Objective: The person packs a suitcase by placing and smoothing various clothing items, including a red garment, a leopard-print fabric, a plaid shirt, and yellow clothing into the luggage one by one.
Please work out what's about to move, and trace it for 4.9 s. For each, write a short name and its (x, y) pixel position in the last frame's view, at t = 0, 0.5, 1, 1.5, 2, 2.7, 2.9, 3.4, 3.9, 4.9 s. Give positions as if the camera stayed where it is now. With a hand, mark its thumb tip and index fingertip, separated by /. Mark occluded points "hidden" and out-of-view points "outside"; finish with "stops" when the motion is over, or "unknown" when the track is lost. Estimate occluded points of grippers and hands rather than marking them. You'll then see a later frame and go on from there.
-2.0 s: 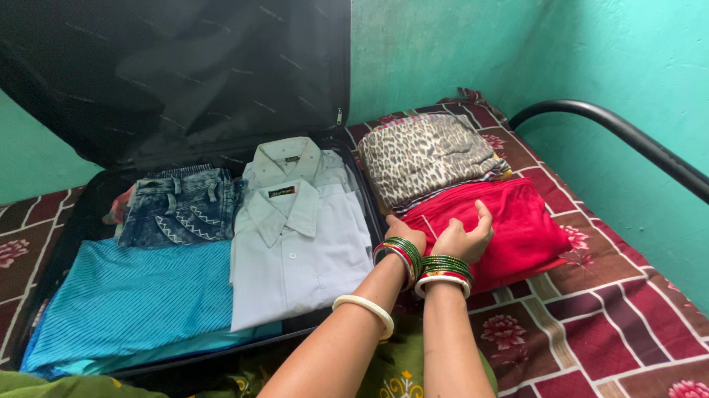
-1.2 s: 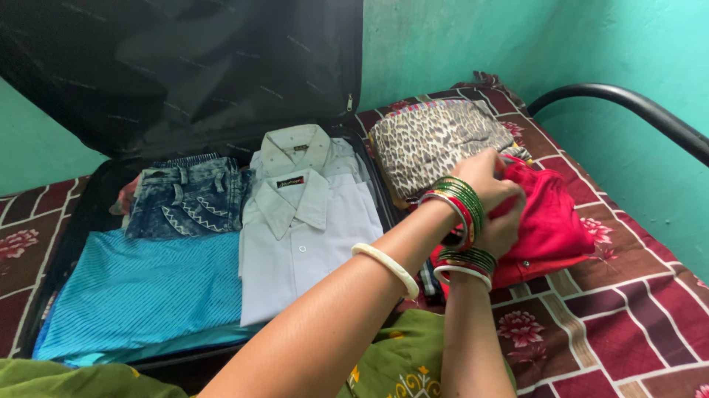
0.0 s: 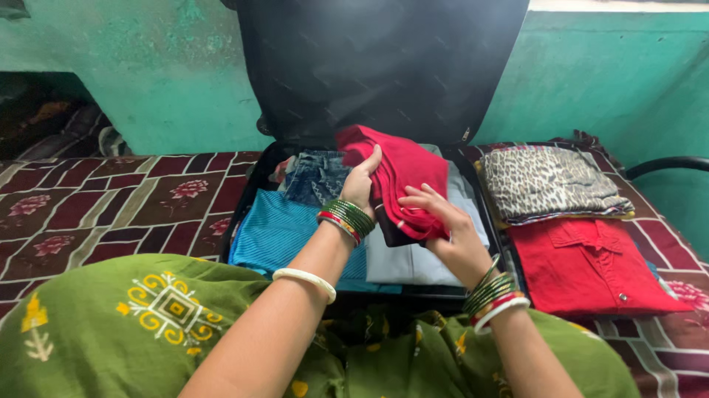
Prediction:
red and black shorts: (405, 177) (360, 170) (342, 176) (364, 167) (374, 187) (398, 220) (398, 217) (410, 224) (407, 214) (402, 208)
left hand: (378, 147)/(405, 155) (377, 176)/(381, 143) (344, 173)/(344, 150) (361, 172)/(363, 151) (347, 159)/(355, 146) (325, 194)/(319, 181) (321, 193)/(315, 173) (331, 205)/(321, 191) (331, 196)/(318, 166) (335, 167)/(333, 172)
right hand: (426, 239)/(402, 202) (355, 141)/(380, 122) (349, 154)/(345, 144) (381, 149)/(367, 141) (390, 157)/(383, 150) (436, 199)/(448, 172) (437, 194)/(439, 164) (448, 213)/(447, 172) (469, 192)/(475, 168) (327, 199)/(340, 152)

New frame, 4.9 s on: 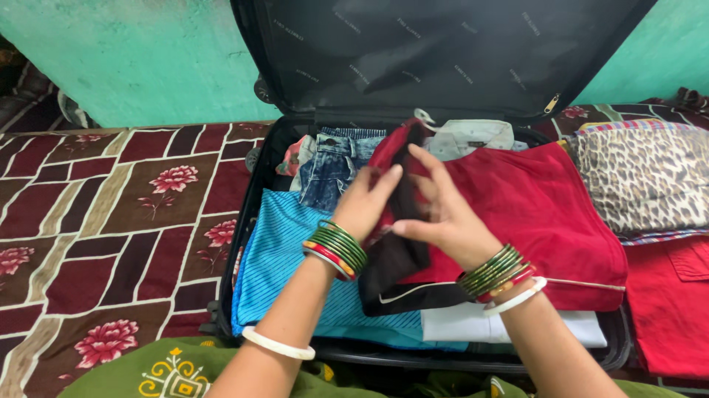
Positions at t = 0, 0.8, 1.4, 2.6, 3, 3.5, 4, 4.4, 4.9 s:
red and black shorts: (493, 227) (442, 225) (435, 222) (435, 222) (435, 222) (435, 222) (438, 225) stops
left hand: (399, 172)/(390, 173) (284, 192)/(266, 156) (397, 218)/(383, 178) (382, 210)/(358, 171) (405, 221)/(393, 183) (451, 307)/(440, 228) (414, 260)/(416, 244) (395, 188)/(401, 179) (336, 192)/(339, 178)
right hand: (399, 232)/(411, 153) (458, 212)/(471, 180) (455, 211)/(466, 183) (519, 220)/(520, 193) (474, 226)/(475, 193) (451, 241)/(440, 203) (450, 232)/(443, 201) (470, 231)/(462, 198) (565, 189)/(576, 174)

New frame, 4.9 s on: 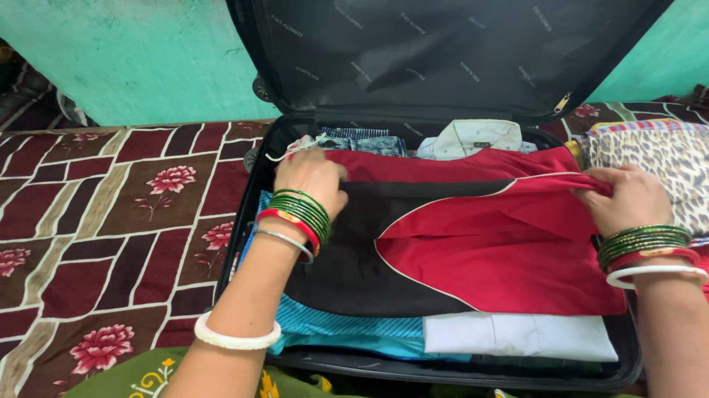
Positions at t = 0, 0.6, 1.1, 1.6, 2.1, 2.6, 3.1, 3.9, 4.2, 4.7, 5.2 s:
red and black shorts: (443, 232) (444, 234) (439, 206) (437, 199) (436, 196) (429, 177) (429, 179) (429, 180) (430, 185) (428, 193) (430, 205)
left hand: (337, 194)/(340, 179) (342, 192)/(349, 191) (388, 209)/(386, 143) (439, 296)/(434, 227) (445, 291)/(446, 273) (434, 221)/(421, 205) (377, 241)/(385, 227) (367, 244)/(382, 209) (362, 259)/(382, 228) (364, 285)/(385, 264) (390, 298)/(365, 267)
right hand: (577, 190)/(589, 174) (593, 212)/(576, 199) (551, 203)/(560, 160) (551, 244)/(553, 205) (498, 238)/(497, 213) (538, 233)/(520, 200) (588, 222)/(570, 205) (517, 245)/(508, 213) (533, 253)/(521, 237) (544, 278)/(532, 265) (514, 266)/(517, 269)

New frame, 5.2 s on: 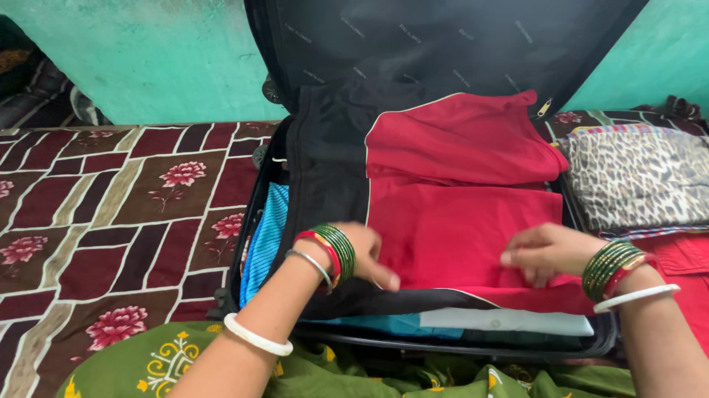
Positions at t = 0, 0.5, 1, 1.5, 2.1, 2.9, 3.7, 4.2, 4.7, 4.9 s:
red and black shorts: (427, 201) (418, 201) (418, 201) (417, 203) (421, 191) (421, 197) (427, 221) (427, 226) (435, 227) (437, 229)
left hand: (389, 286)/(366, 258) (387, 220)/(377, 177) (369, 196)/(353, 163) (373, 198)/(363, 171) (391, 187)/(390, 157) (390, 185)/(389, 157) (391, 184)/(382, 164) (391, 178)/(412, 152) (380, 166)/(378, 150) (375, 188)/(370, 164)
right hand: (504, 259)/(508, 264) (495, 228)/(500, 196) (524, 214)/(533, 199) (513, 219)/(522, 193) (519, 185)/(512, 181) (486, 109)/(489, 97) (493, 253)/(474, 238) (490, 255)/(465, 228) (530, 225)/(508, 201) (555, 212)/(538, 196)

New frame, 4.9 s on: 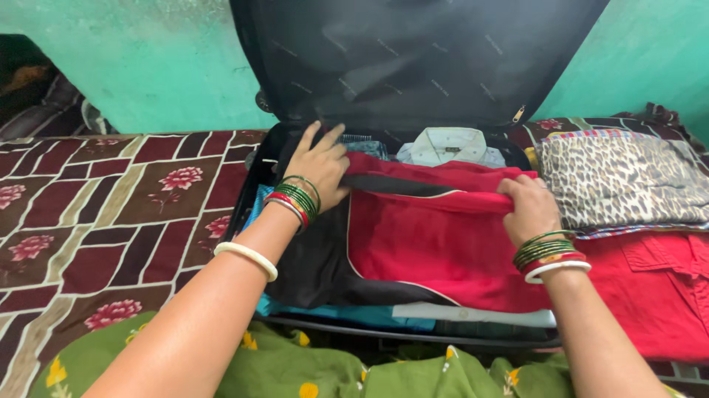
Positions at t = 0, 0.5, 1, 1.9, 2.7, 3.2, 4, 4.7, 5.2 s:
red and black shorts: (404, 227) (403, 232) (400, 239) (402, 248) (402, 248) (402, 248) (402, 248) (403, 248) (440, 240)
left hand: (345, 188)/(341, 165) (326, 257)/(321, 241) (377, 320)/(366, 268) (368, 274)/(365, 267) (420, 230)/(390, 191) (408, 225)/(383, 191) (386, 186)/(378, 164) (411, 200)/(412, 188) (444, 251)/(427, 252)
right hand: (516, 210)/(501, 196) (532, 246)/(512, 231) (518, 288)/(499, 257) (508, 275)/(515, 259) (469, 221)/(495, 194) (422, 237)/(436, 204) (425, 236)/(442, 203) (429, 208)/(433, 159) (487, 169)/(496, 170)

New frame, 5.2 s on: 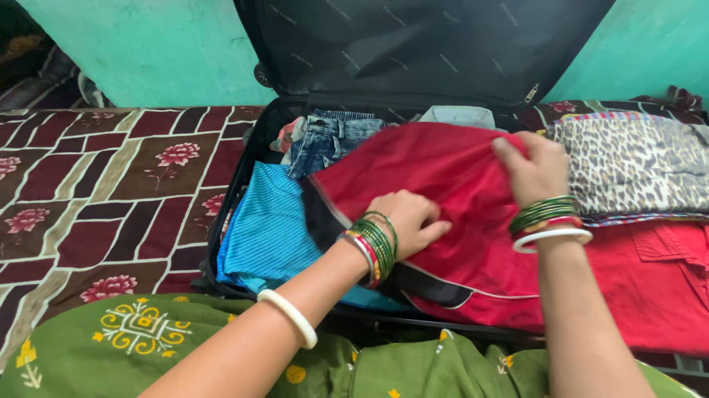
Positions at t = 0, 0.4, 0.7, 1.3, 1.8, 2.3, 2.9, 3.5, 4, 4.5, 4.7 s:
red and black shorts: (443, 216) (459, 221) (455, 224) (477, 216) (510, 135) (512, 144) (484, 187) (486, 73) (451, 175) stops
left hand: (447, 227)/(429, 229) (392, 231)/(353, 255) (391, 226)/(375, 225) (393, 193)/(398, 197) (337, 33)/(304, 7) (396, 14)/outside (359, 74)/(395, 41) (380, 111)/(395, 92) (376, 226)/(383, 208) (456, 183)/(438, 154) (458, 180)/(437, 143)
right hand: (498, 142)/(507, 143) (526, 144)/(529, 147) (499, 161)/(508, 165) (573, 99)/(564, 97) (708, 17)/outside outside (676, 65)/(652, 17) (593, 90)/(583, 102) (531, 226)/(525, 214) (529, 225)/(516, 223) (528, 224)/(514, 225)

